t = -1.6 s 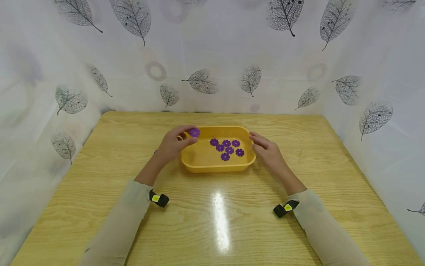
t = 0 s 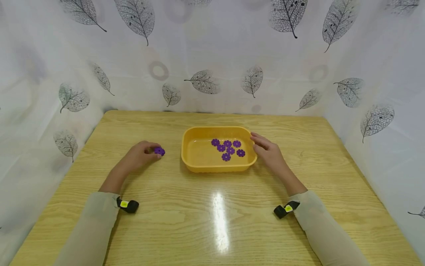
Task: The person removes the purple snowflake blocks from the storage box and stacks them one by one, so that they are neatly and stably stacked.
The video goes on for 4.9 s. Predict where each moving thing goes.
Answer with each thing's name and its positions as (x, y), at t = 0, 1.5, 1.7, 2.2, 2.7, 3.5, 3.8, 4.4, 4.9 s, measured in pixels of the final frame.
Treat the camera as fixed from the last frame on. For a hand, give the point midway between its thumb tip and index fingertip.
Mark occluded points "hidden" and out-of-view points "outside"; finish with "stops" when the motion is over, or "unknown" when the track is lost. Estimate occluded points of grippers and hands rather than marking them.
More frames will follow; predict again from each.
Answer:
left hand: (160, 151) (160, 151) (160, 152) (160, 151) (170, 141) (215, 145) (224, 149) (228, 156) (226, 157)

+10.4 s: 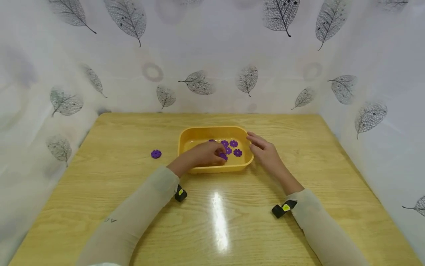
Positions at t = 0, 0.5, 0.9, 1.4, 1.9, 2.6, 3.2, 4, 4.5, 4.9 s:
purple snowflake block: (223, 157) (223, 157) (224, 154) (221, 139) (191, 138) (157, 144) (154, 151) stops
left hand: (226, 160) (226, 161) (226, 158) (222, 143) (193, 140) (158, 145) (156, 152) stops

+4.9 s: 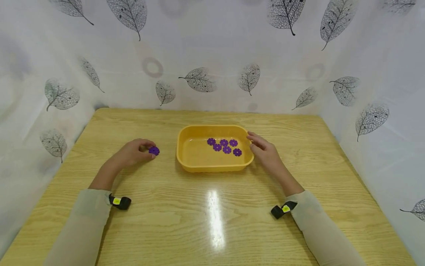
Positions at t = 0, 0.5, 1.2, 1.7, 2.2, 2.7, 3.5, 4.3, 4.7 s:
left hand: (154, 151) (154, 145) (191, 134) (208, 140) (213, 141) (212, 144) (211, 148) (213, 147) (213, 144)

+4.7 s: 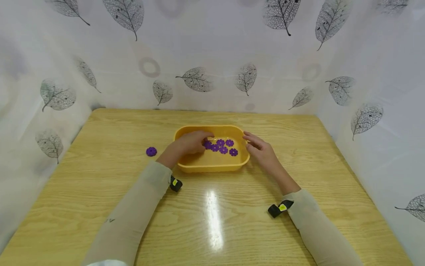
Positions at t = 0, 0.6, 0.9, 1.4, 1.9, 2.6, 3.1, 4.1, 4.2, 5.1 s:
purple snowflake block: (208, 146) (207, 144) (207, 145) (207, 144) (207, 144) (210, 140) (213, 133) (179, 131) (172, 132) (149, 147)
left hand: (210, 143) (210, 144) (209, 145) (210, 146) (209, 145) (211, 143) (214, 136) (181, 133) (175, 133) (151, 148)

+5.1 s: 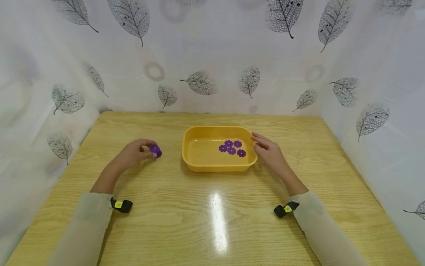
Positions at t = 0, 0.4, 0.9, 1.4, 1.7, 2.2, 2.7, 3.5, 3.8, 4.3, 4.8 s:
left hand: (156, 150) (156, 151) (156, 152) (156, 152) (157, 150) (170, 137) (213, 136) (223, 146) stops

